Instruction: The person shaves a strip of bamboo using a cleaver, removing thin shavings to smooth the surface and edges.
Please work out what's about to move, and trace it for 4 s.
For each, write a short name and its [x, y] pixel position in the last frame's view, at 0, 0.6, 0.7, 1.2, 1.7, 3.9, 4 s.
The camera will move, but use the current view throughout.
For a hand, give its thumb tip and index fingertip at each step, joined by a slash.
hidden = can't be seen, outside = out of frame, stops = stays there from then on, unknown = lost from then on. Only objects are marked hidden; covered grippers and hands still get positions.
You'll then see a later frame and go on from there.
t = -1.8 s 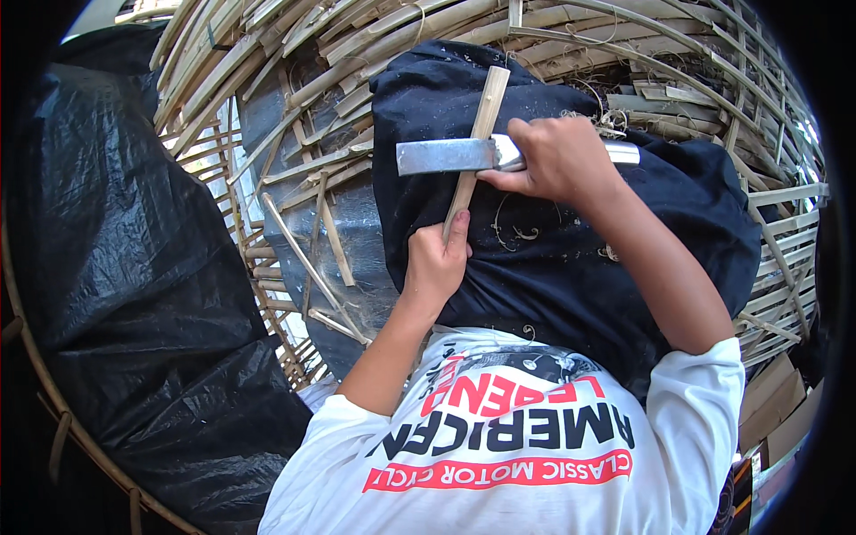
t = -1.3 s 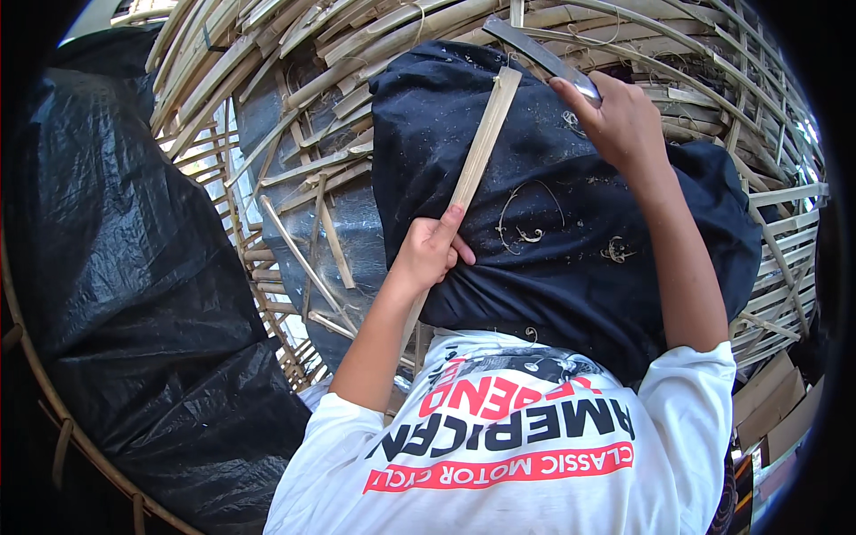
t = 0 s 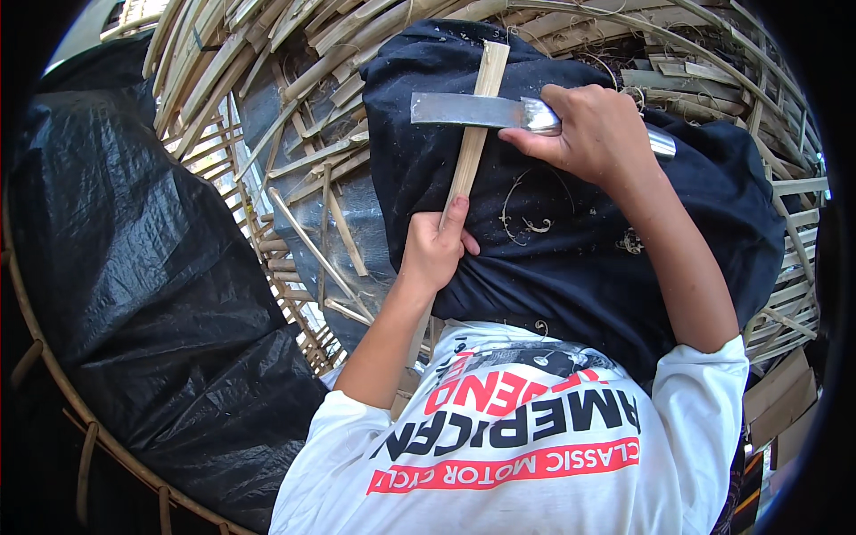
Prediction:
flat bamboo strip: [460, 189] [465, 193] [463, 194] [462, 187] [462, 187] [454, 207] [457, 206]
steel cleaver with metal handle: [532, 115] [587, 104] [541, 132] [565, 107] [536, 115] [512, 175] [520, 170]
left hand: [462, 193]/[467, 250] [465, 197]/[472, 252] [466, 196]/[471, 250] [460, 189]/[466, 252] [461, 191]/[462, 253] [491, 211]/[477, 236] [491, 211]/[479, 235]
right hand: [505, 142]/[565, 124] [546, 116]/[596, 118] [516, 144]/[574, 133] [526, 122]/[570, 114] [530, 110]/[551, 140] [487, 192]/[525, 159] [484, 189]/[532, 157]

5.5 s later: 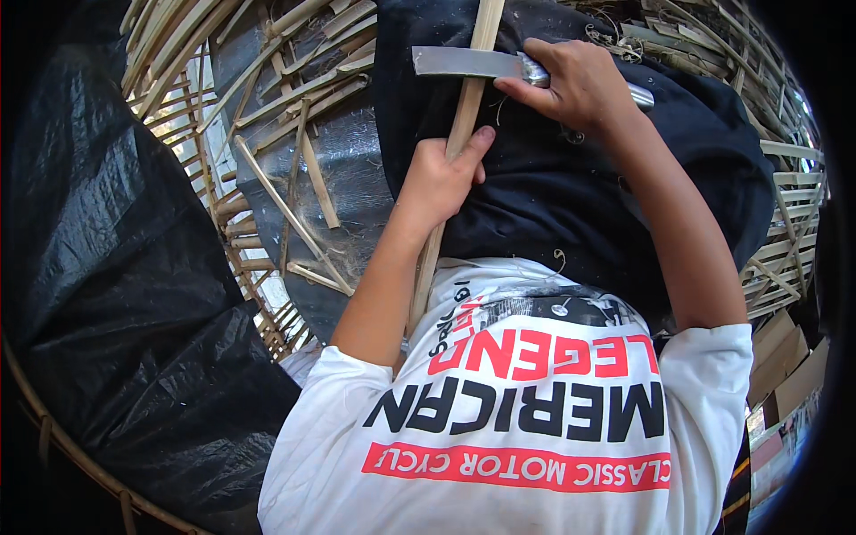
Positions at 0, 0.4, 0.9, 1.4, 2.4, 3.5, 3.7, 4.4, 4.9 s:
flat bamboo strip: [460, 134] [457, 152] [449, 172] [439, 221] [434, 208] [440, 143] stops
steel cleaver with metal handle: [528, 70] [530, 55] [526, 56] [550, 43] [569, 56] [602, 142] [613, 142] [622, 137] [655, 116]
left hand: [488, 128]/[470, 173] [485, 145]/[467, 188] [471, 172]/[454, 217] [462, 220]/[443, 260] [452, 206]/[433, 246] [460, 153]/[416, 170] [462, 153]/[419, 169] [453, 152]/[418, 161] [453, 152]/[418, 161]
right hand: [498, 82]/[539, 61] [497, 64]/[548, 61] [495, 71]/[547, 65] [514, 48]/[551, 43] [539, 54]/[566, 43] [611, 142]/[593, 124] [621, 148]/[599, 132] [638, 126]/[618, 128] [646, 118]/[626, 122]

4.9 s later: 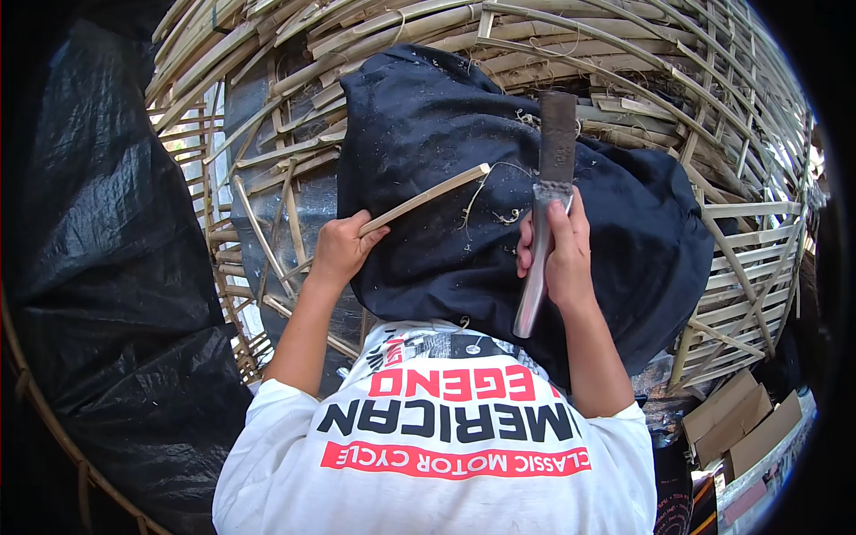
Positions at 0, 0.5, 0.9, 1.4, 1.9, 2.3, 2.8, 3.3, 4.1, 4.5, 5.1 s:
flat bamboo strip: [377, 222] [376, 223] [376, 220] [401, 194] [443, 243] [451, 249] [447, 252] [419, 236] [401, 201] stops
steel cleaver with metal handle: [552, 203] [511, 224] [487, 232] [526, 230] [588, 232] [575, 252] [557, 258] [545, 247] [454, 170] [476, 134] [590, 100]
left hand: [390, 229]/[365, 233] [390, 229]/[364, 232] [382, 230]/[361, 238] [384, 211]/[400, 233] [429, 227]/[417, 278] [440, 238]/[420, 282] [435, 241]/[419, 286] [413, 232]/[406, 257] [396, 201]/[391, 218] stops
right hand: [540, 207]/[525, 211] [515, 219]/[504, 221] [486, 232]/[484, 236] [514, 235]/[514, 236] [576, 233]/[563, 230] [572, 252]/[563, 256] [554, 259]/[549, 262] [526, 253]/[533, 242] [435, 184]/[468, 156] [458, 143]/[489, 122] [563, 98]/[590, 101]

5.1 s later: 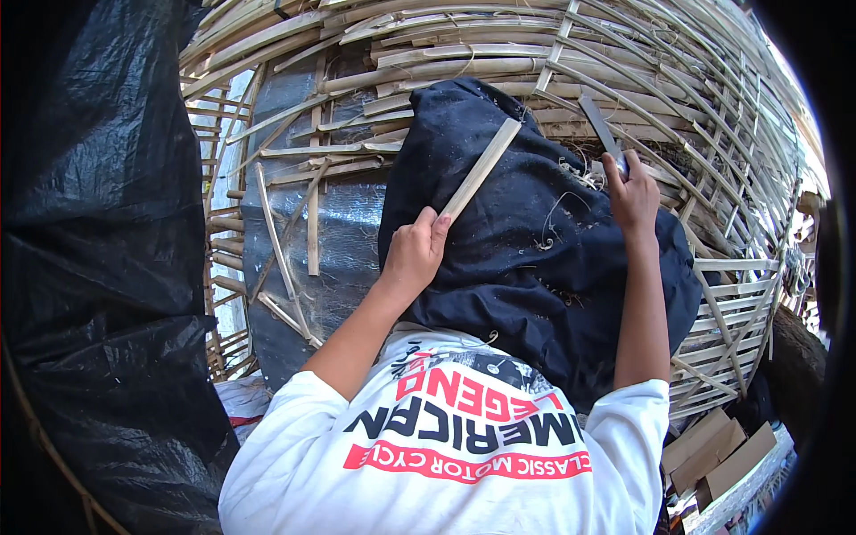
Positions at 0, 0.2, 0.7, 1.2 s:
steel cleaver with metal handle: [619, 160] [545, 185] [575, 145] [603, 130]
right hand: [601, 155]/[617, 161] [525, 192]/[552, 180] [547, 143]/[574, 156] [578, 120]/[596, 146]

